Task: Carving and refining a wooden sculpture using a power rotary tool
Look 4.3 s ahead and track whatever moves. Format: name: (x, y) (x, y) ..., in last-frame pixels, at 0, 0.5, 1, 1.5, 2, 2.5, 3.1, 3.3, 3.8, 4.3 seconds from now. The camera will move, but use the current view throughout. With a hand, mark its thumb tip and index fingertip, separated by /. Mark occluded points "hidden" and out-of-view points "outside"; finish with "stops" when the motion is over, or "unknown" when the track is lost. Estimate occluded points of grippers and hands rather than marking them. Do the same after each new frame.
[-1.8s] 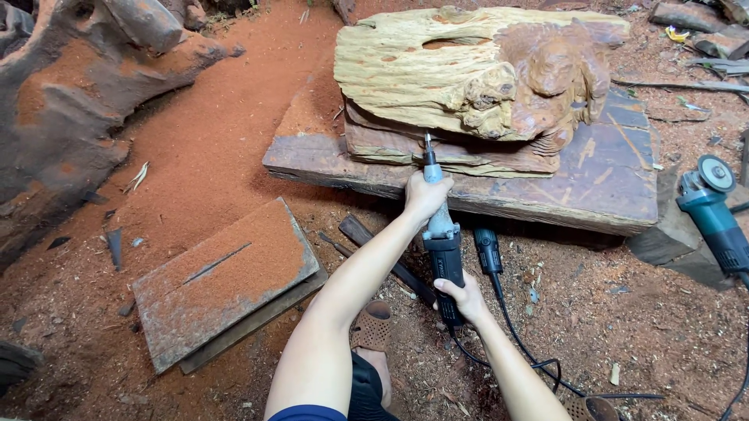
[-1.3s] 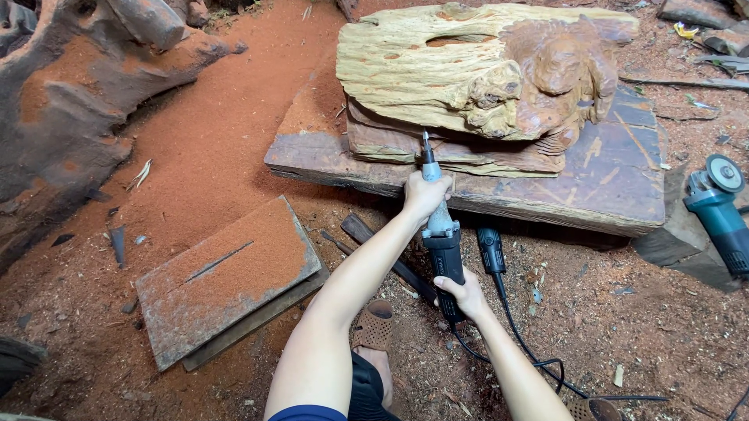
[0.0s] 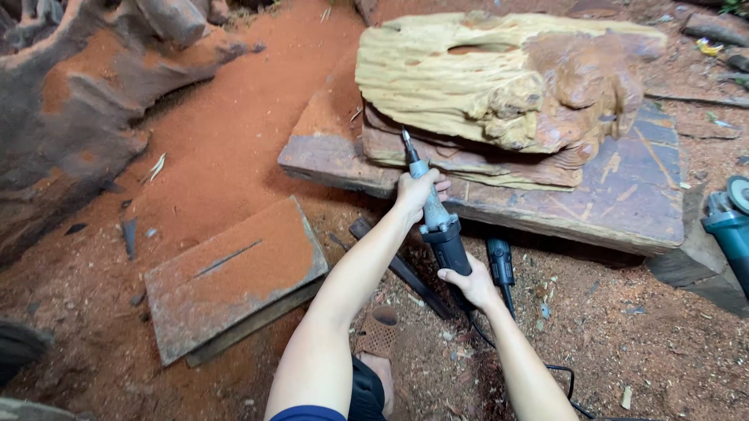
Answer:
black and silver rotary die grinder: (439, 228) (441, 231) (433, 229) (427, 225) (423, 221) (423, 216) (420, 213) (423, 212) (437, 222) (451, 229)
left hand: (444, 175)/(439, 177) (450, 181)/(442, 187) (437, 181)/(438, 186) (432, 173)/(428, 172) (428, 169)/(419, 169) (421, 168)/(415, 167) (421, 168)/(415, 168) (423, 165)/(418, 165) (445, 168)/(441, 170) (455, 177)/(446, 178)
right hand: (438, 269)/(450, 264) (434, 275)/(445, 271) (429, 273)/(438, 269) (425, 268)/(432, 264) (422, 265)/(431, 259) (425, 261)/(430, 247) (425, 257)/(439, 245) (424, 256)/(436, 247) (437, 264)/(445, 263) (448, 277)/(456, 277)

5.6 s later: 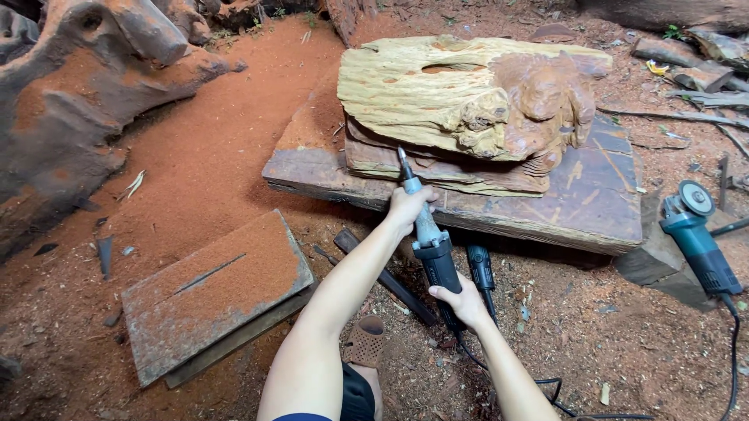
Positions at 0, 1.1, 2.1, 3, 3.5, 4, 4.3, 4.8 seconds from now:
black and silver rotary die grinder: (432, 244) (433, 246) (440, 254) (432, 244) (463, 250) (464, 257) (455, 254) (448, 254)
left hand: (437, 195)/(433, 194) (441, 199)/(440, 200) (458, 209)/(455, 213) (442, 193)/(441, 196) (477, 202)/(477, 207) (483, 209)/(478, 215) (472, 206)/(469, 212) (462, 206)/(460, 210)
right hand: (435, 284)/(443, 284) (433, 288)/(442, 286) (420, 299)/(425, 300) (427, 289)/(435, 288) (453, 294)/(461, 295) (445, 299)/(451, 300) stops

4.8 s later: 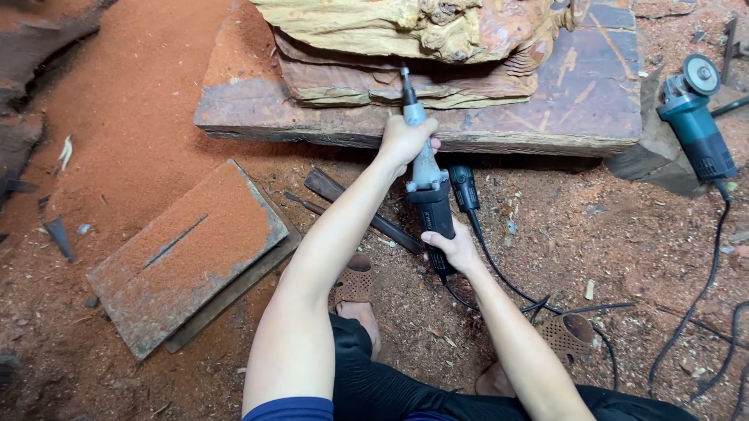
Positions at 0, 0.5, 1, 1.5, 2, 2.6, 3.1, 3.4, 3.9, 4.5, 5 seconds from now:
black and silver rotary die grinder: (427, 187) (457, 194) (445, 195) (438, 191) (457, 193) (431, 190) (440, 185) (448, 186) (430, 191) (404, 147) (426, 152)
left hand: (437, 129)/(435, 134) (477, 128)/(470, 141) (460, 136)/(455, 143) (448, 131)/(444, 140) (478, 131)/(473, 136) (442, 129)/(437, 135) (452, 125)/(447, 131) (462, 124)/(455, 132) (437, 131)/(433, 132) (374, 90)/(375, 94) (403, 90)/(398, 95)
right hand: (423, 235)/(431, 232) (438, 243)/(443, 237) (429, 245)/(437, 241) (430, 240)/(440, 237) (440, 242)/(444, 238) (432, 230)/(439, 228) (432, 233)/(441, 232) (441, 237)/(448, 234) (427, 240)/(441, 231) (445, 220)/(441, 152) (460, 234)/(460, 163)

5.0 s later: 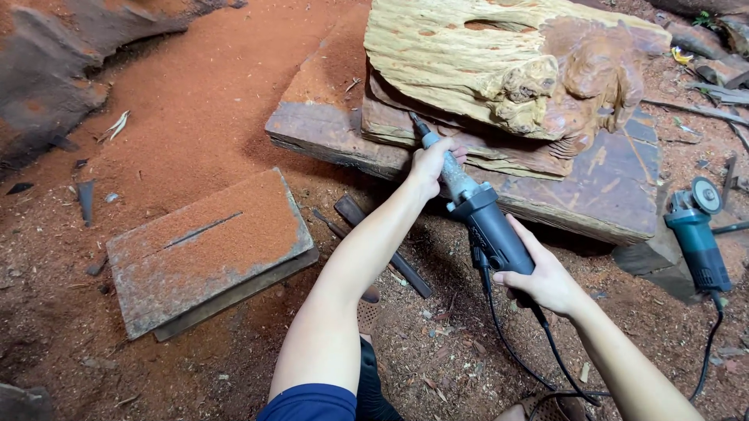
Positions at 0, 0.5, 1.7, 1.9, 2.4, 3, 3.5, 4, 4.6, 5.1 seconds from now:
black and silver rotary die grinder: (472, 200) (483, 207) (493, 204) (492, 204) (496, 204) (500, 208) (486, 204) (470, 197) (480, 205) (487, 208)
left hand: (461, 144)/(452, 148) (469, 152)/(462, 156) (471, 150)/(468, 155) (477, 147)/(467, 157) (473, 150)/(466, 159) (475, 152)/(468, 160) (467, 152)/(457, 156) (456, 147)/(451, 147) (465, 151)/(462, 153) (474, 158)/(465, 160)
right hand: (495, 278)/(504, 216) (509, 281)/(520, 219) (520, 286)/(534, 216) (510, 293)/(526, 220) (519, 290)/(531, 221) (524, 292)/(536, 223) (513, 286)/(524, 218) (491, 271)/(504, 211) (503, 274)/(514, 217) (503, 281)/(516, 224)

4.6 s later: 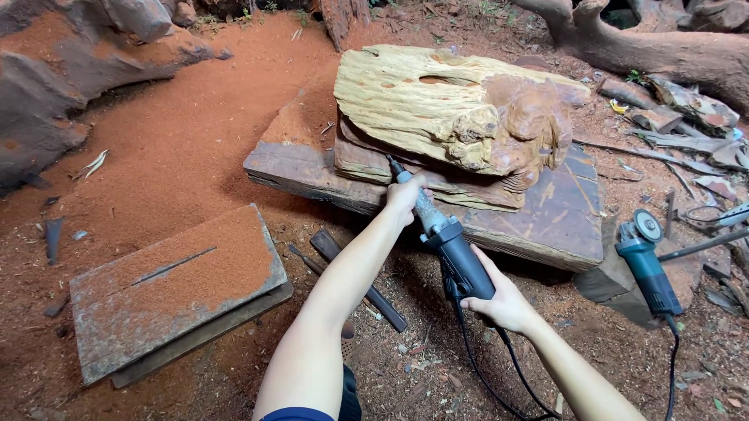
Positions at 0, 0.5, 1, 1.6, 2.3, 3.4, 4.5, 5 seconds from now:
black and silver rotary die grinder: (442, 233) (448, 236) (424, 230) (413, 232) (427, 234) (428, 242) (440, 242) (427, 254)
left hand: (428, 185)/(425, 187) (435, 190)/(428, 193) (405, 186)/(403, 190) (404, 183)/(401, 184) (418, 188)/(413, 185) (423, 195)/(416, 193) (435, 193)/(431, 191) unknown
right hand: (464, 297)/(472, 243) (464, 303)/(475, 249) (444, 297)/(452, 239) (424, 297)/(438, 242) (440, 302)/(454, 246) (435, 313)/(454, 259) (441, 317)/(464, 261) (426, 324)/(449, 269)

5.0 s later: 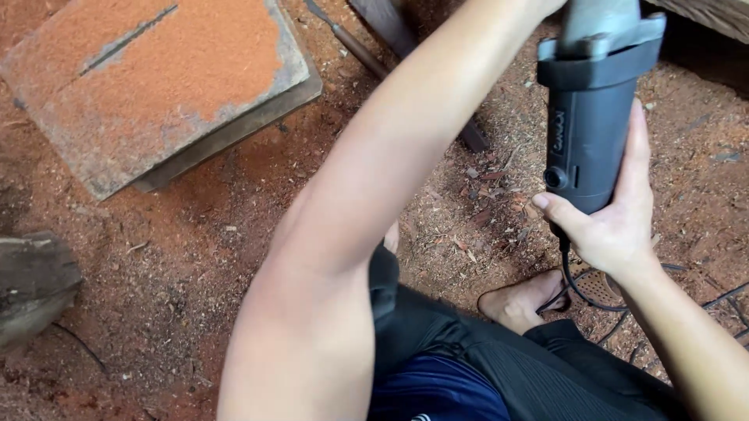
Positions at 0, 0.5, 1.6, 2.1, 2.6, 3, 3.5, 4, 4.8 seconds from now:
black and silver rotary die grinder: (598, 58) (593, 56) (602, 16) (592, 20) (616, 28) (641, 8) (652, 5) (641, 5) (583, 4)
right hand: (542, 197)/(640, 106) (529, 210)/(630, 110) (585, 193)/(586, 123) (601, 197)/(589, 122) (615, 204)/(601, 146) (650, 197)/(633, 146) (633, 192)/(624, 136) (603, 203)/(603, 147) (522, 185)/(529, 123)

